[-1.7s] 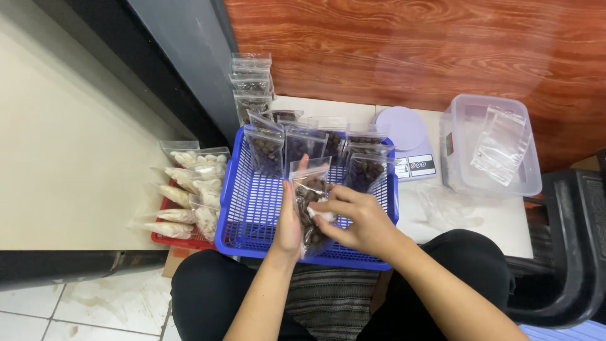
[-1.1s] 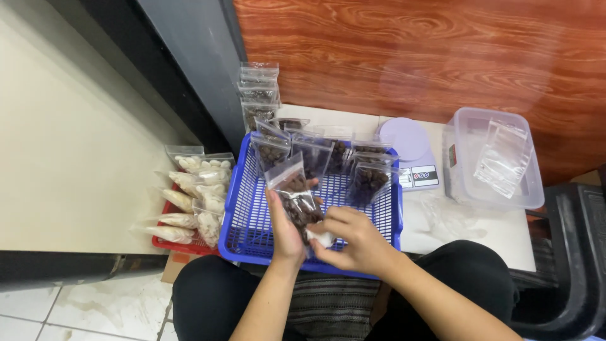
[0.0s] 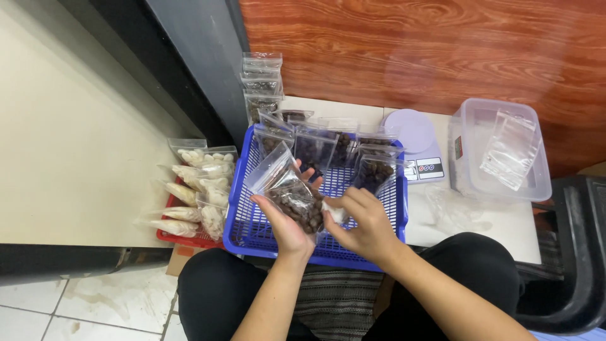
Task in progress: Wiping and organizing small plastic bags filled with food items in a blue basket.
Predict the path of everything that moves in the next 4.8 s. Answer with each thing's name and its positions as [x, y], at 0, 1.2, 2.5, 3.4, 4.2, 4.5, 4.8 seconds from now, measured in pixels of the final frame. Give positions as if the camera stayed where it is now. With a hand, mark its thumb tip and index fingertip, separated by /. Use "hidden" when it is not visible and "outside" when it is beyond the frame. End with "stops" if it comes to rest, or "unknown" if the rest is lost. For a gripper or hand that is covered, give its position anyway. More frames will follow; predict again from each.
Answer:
crumpled white tissue: [334, 212] [336, 204] [348, 198] [349, 199] [380, 168] [357, 188] [369, 177]
zip bag of brown balls: [290, 194] [305, 197] [325, 199] [347, 204] [337, 211] stops
left hand: [251, 195]/[281, 166] [261, 195]/[304, 170] [297, 187]/[328, 164] [365, 233]/[358, 189] [352, 218]/[331, 162] [332, 187]/[351, 173] [361, 218]/[354, 197]
right hand: [325, 212]/[325, 206] [329, 203]/[326, 198] [338, 196]/[338, 190] [338, 201]/[338, 192] [392, 164]/[384, 158] [354, 186]/[353, 172] [361, 175]/[361, 163]

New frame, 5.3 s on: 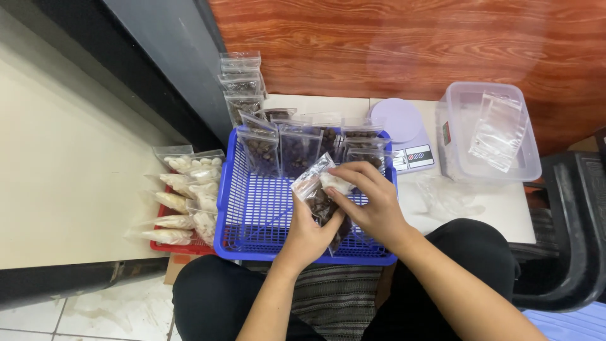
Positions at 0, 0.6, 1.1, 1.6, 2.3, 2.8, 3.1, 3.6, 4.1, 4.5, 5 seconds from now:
crumpled white tissue: [336, 183] [318, 186] [335, 169] [327, 178] [323, 182] [309, 197] [311, 195] [309, 201] [298, 222] [300, 219] [297, 223]
zip bag of brown balls: [324, 202] [312, 190] [321, 196] [319, 195] [302, 196] [283, 193] [272, 194] [265, 195] [266, 195] [269, 197] [279, 195]
left hand: [349, 210]/[323, 180] [330, 199]/[314, 163] [337, 209]/[320, 164] [335, 203]/[324, 163] [273, 185]/[294, 161] [260, 184]/[279, 169] [254, 184]/[272, 168] [233, 186]/[251, 167] [223, 189]/[242, 171] [238, 190]/[257, 171] [249, 189]/[277, 167]
right hand: [329, 188]/[327, 171] [320, 198]/[311, 185] [333, 179]/[333, 163] [330, 188]/[329, 171] [326, 191]/[319, 178] [313, 210]/[305, 197] [316, 202]/[305, 192] [314, 212]/[302, 201] [304, 231]/[290, 225] [304, 228]/[292, 220] [301, 231]/[290, 227]

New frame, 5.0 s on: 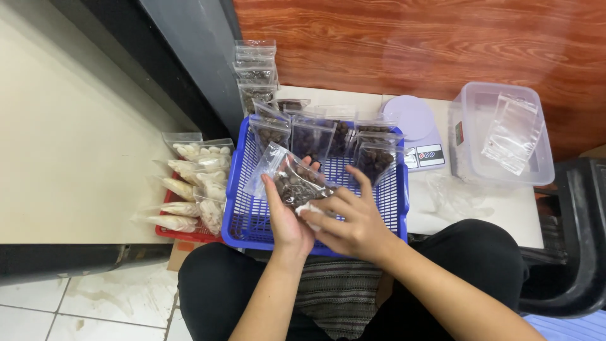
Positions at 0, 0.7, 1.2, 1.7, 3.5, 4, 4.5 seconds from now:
crumpled white tissue: [309, 213] [335, 185] [453, 130] [467, 132] [275, 78] [278, 81] [287, 55]
zip bag of brown balls: [291, 185] [339, 210] [326, 190] [381, 174] [373, 182] stops
zip bag of brown balls: [258, 97] [258, 97] [258, 97] [258, 97] [262, 96] [264, 91] [257, 79]
left hand: [261, 177]/[290, 157] [332, 186]/[339, 155] [345, 193]/[295, 145] [408, 186]/[361, 157] [366, 227]/[377, 200] unknown
right hand: [312, 221]/[302, 217] [336, 196]/[325, 182] [450, 133]/[454, 119] [461, 135]/[466, 120] [275, 85]/[271, 79] [276, 85]/[273, 82] [281, 56]/[280, 56]

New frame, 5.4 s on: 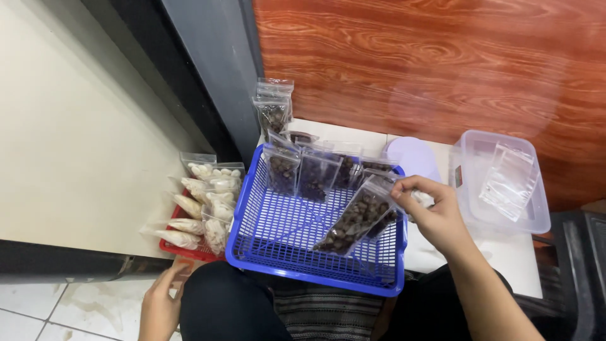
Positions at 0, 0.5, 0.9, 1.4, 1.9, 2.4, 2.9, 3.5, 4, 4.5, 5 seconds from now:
crumpled white tissue: [420, 198] [432, 198] [397, 183] [346, 193] [311, 217] [307, 220] [309, 229] [336, 187] [342, 185] [342, 189] [356, 176]
zip bag of brown balls: [358, 218] [362, 206] [335, 209] [331, 210] [312, 204] [311, 198] [312, 198] [330, 218] [333, 213] stops
left hand: [186, 282]/[190, 268] [182, 260]/[195, 252] [308, 227]/[307, 195] [326, 202]/[332, 180] [292, 191]/[335, 195] [291, 191]/[323, 184] [295, 191]/[320, 179] [322, 200]/[338, 180] [317, 203]/[327, 183] [316, 203]/[323, 177] [321, 207]/[326, 179]
right hand: [395, 190]/[395, 196] [403, 189]/[404, 196] [364, 179]/[362, 177] [357, 202]/[353, 183] [318, 226]/[312, 212] [312, 228]/[304, 216] [311, 235]/[303, 224] [337, 199]/[333, 185] [345, 191]/[342, 177] [340, 195]/[338, 181] [355, 183]/[352, 171]

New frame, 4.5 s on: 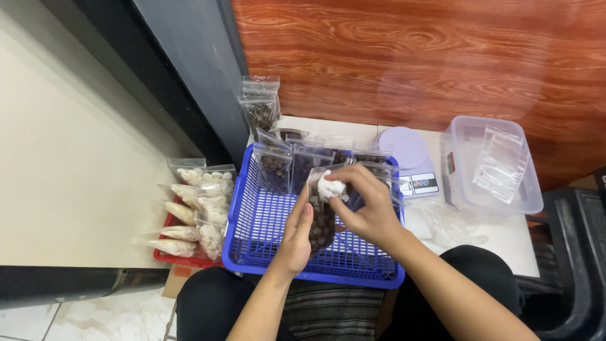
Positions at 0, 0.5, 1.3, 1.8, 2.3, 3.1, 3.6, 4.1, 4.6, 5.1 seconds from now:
crumpled white tissue: [330, 188] [344, 174] [344, 182] [333, 192] [338, 187] [337, 180] [343, 176] [318, 206] [301, 223] [289, 241]
zip bag of brown balls: [322, 211] [323, 211] [323, 212] [327, 215] [325, 216] [323, 213] [318, 213] [307, 207] [288, 199] [268, 198]
left hand: [306, 204]/[311, 177] [311, 208]/[314, 178] [312, 207]/[317, 177] [316, 206]/[320, 181] [314, 206]/[319, 181] [312, 203]/[318, 177] [306, 201]/[312, 176] [295, 197]/[295, 170] [267, 190]/[294, 172] [240, 201]/[259, 174]
right hand: [329, 194]/[326, 180] [344, 181]/[340, 168] [341, 190]/[340, 181] [332, 196]/[335, 187] [335, 194]/[336, 184] [338, 186]/[333, 173] [342, 184]/[336, 167] [321, 212]/[312, 199] [305, 228]/[297, 217] [295, 244]/[287, 232]

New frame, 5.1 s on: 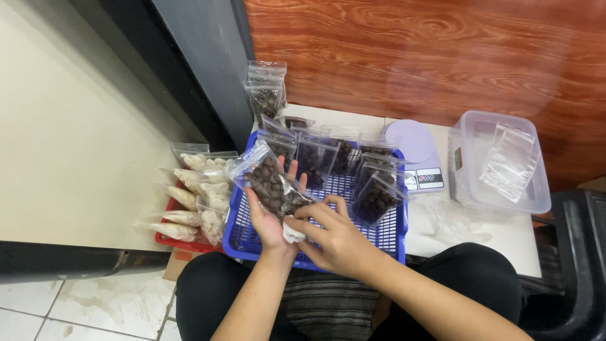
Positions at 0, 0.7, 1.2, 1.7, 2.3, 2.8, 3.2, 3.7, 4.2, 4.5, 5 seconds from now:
crumpled white tissue: [293, 230] [314, 204] [302, 223] [306, 217] [347, 172] [337, 183] [336, 185] [334, 186] [343, 174] [339, 179] [343, 175]
zip bag of brown balls: [273, 187] [293, 188] [293, 185] [299, 188] [323, 204] [331, 209] [334, 209] [337, 214] [334, 206] [327, 206] [321, 200]
left hand: [244, 188]/[264, 162] [271, 187]/[297, 163] [274, 189]/[305, 165] [281, 190]/[319, 169] [299, 191]/[333, 182] [344, 222]/[319, 170] [345, 225]/[328, 170] [356, 234]/[350, 184] [347, 222]/[326, 164] [339, 218]/[315, 163] [336, 217]/[311, 162]
right hand: [299, 233]/[291, 221] [317, 211]/[310, 199] [307, 223]/[300, 210] [311, 218]/[304, 209] [344, 181]/[342, 167] [339, 186]/[334, 170] [338, 188]/[335, 172] [337, 189]/[329, 177] [344, 182]/[338, 167] stops

